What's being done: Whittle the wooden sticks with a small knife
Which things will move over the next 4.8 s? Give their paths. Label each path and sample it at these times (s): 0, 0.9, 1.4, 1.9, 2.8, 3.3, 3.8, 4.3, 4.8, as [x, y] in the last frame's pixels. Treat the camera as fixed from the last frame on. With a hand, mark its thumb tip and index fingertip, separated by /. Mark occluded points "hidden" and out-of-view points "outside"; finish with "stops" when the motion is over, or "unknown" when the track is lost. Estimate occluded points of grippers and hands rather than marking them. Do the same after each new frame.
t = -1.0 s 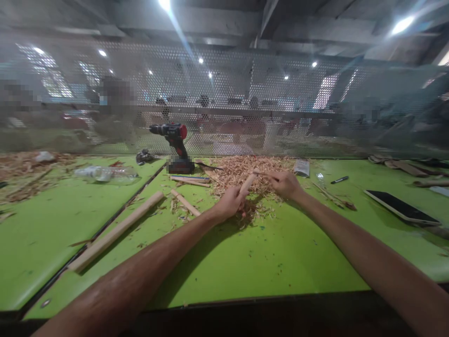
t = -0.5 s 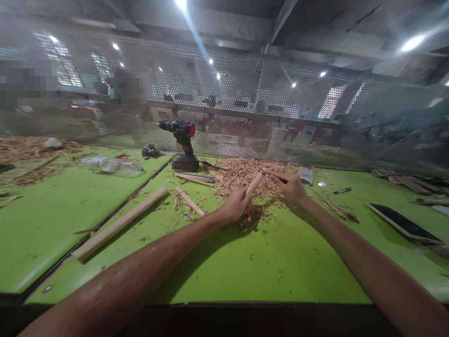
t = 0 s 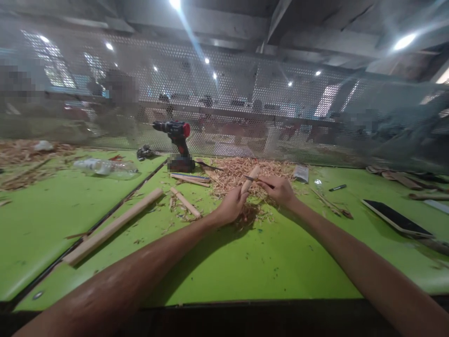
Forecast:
whittled wooden stick: [248, 183] [258, 188] [252, 188] [247, 187] [248, 181] [250, 184] [245, 183] [242, 179] [250, 185]
small carving knife: [260, 182] [295, 174] [261, 180] [264, 178] [263, 177] [276, 174] [264, 176] [252, 187] [279, 173]
right hand: [257, 182]/[253, 180] [285, 170]/[281, 169] [259, 180]/[254, 177] [263, 179]/[259, 176] [259, 178]/[255, 175] [271, 174]/[269, 171] [260, 178]/[255, 176] [250, 189]/[245, 186] [272, 172]/[269, 170]

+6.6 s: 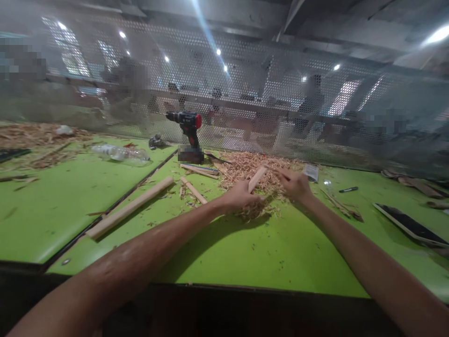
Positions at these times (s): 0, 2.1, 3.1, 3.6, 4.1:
small carving knife: [280, 173] [305, 170] [266, 179] [268, 178] [271, 178]
left hand: [266, 202]/[257, 194] [261, 204]/[255, 196] [258, 199]/[253, 191] stops
right hand: [277, 173]/[275, 173] [294, 164]/[290, 164] [265, 180]/[263, 177] [267, 179]/[264, 176] [270, 178]/[268, 176]

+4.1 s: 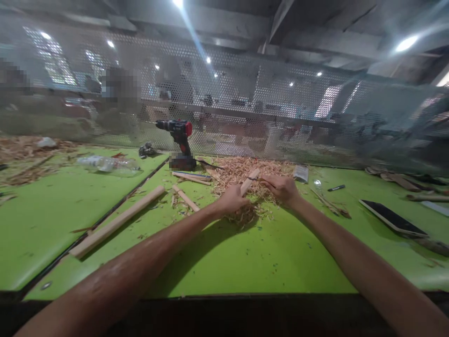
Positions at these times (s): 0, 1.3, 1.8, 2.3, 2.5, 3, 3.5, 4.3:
whittled wooden stick: [246, 184] [246, 183] [253, 187] [245, 180] [245, 181] [246, 184] [255, 187] [246, 183]
small carving knife: [262, 181] [262, 178] [278, 174] [263, 174] stops
left hand: [248, 203]/[245, 197] [247, 202]/[245, 196] [253, 211]/[251, 203] [253, 201]/[243, 194] [252, 203]/[243, 195] [251, 204]/[244, 197] [258, 211]/[249, 204] [250, 204]/[244, 197]
right hand: [261, 180]/[259, 179] [261, 179]/[257, 177] [276, 173]/[272, 173] [260, 175]/[254, 173] [260, 176]/[253, 172] [261, 178]/[257, 176] unknown

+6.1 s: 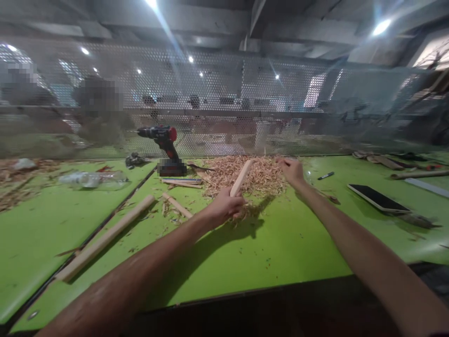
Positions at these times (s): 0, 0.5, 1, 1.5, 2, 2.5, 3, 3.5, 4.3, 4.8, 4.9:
small carving knife: [286, 162] [252, 174] [253, 174] [253, 176] [254, 175] [267, 167] [252, 174] [295, 160] [255, 170] [285, 166] [282, 164]
left hand: [252, 204]/[238, 195] [248, 201]/[235, 193] [248, 203]/[236, 193] [245, 203]/[235, 193] [248, 207]/[237, 196] [247, 205]/[236, 196] [238, 201]/[236, 196] [250, 204]/[241, 198] [249, 201]/[235, 191] [249, 207]/[234, 198] [249, 206]/[234, 197]
right hand: [276, 157]/[273, 161] [248, 174]/[244, 174] [249, 174]/[247, 175] [248, 174]/[246, 177] [256, 170]/[256, 176] [257, 165]/[252, 166] [248, 175]/[246, 175] [282, 154]/[276, 158] [251, 170]/[249, 172] [273, 158]/[273, 164] [272, 157]/[270, 162]

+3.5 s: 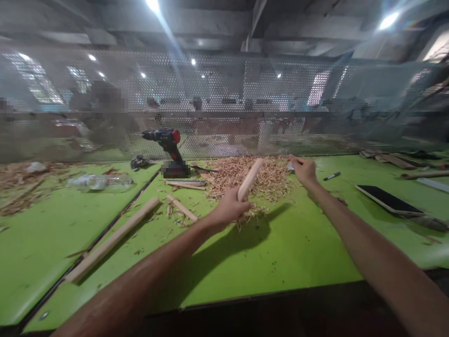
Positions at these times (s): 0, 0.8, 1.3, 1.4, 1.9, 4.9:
whittled wooden stick: [248, 182] [240, 183] [243, 184] [241, 183] [238, 181] [235, 179]
small carving knife: [298, 161] [258, 172] [288, 167] [285, 165] [251, 180] hidden
left hand: [253, 207]/[244, 201] [253, 204]/[238, 194] [253, 210]/[238, 201] [252, 209]/[237, 200] [250, 203]/[235, 193] [247, 200]/[238, 196]
right hand: [285, 155]/[279, 159] [254, 172]/[252, 174] [276, 160]/[276, 165] [275, 158]/[273, 164] [245, 181]/[241, 183] unknown

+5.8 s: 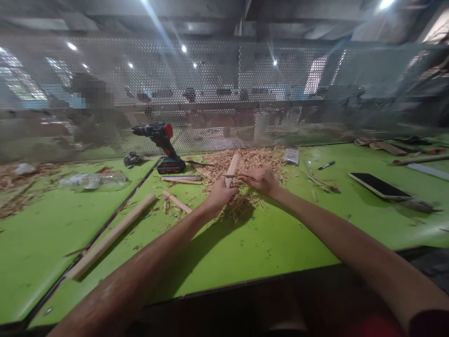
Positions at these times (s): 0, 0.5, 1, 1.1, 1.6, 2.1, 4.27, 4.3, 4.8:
small carving knife: [241, 176] [247, 170] [276, 157] [272, 158] [240, 182] [249, 170] [268, 160] [264, 164] [240, 181]
right hand: [238, 176]/[236, 177] [241, 170]/[242, 173] [267, 152]/[266, 155] [262, 154]/[259, 157] [235, 183]/[234, 185] [248, 167]/[245, 170] [258, 158]/[252, 161] [254, 162]/[248, 165] [236, 183]/[232, 183]

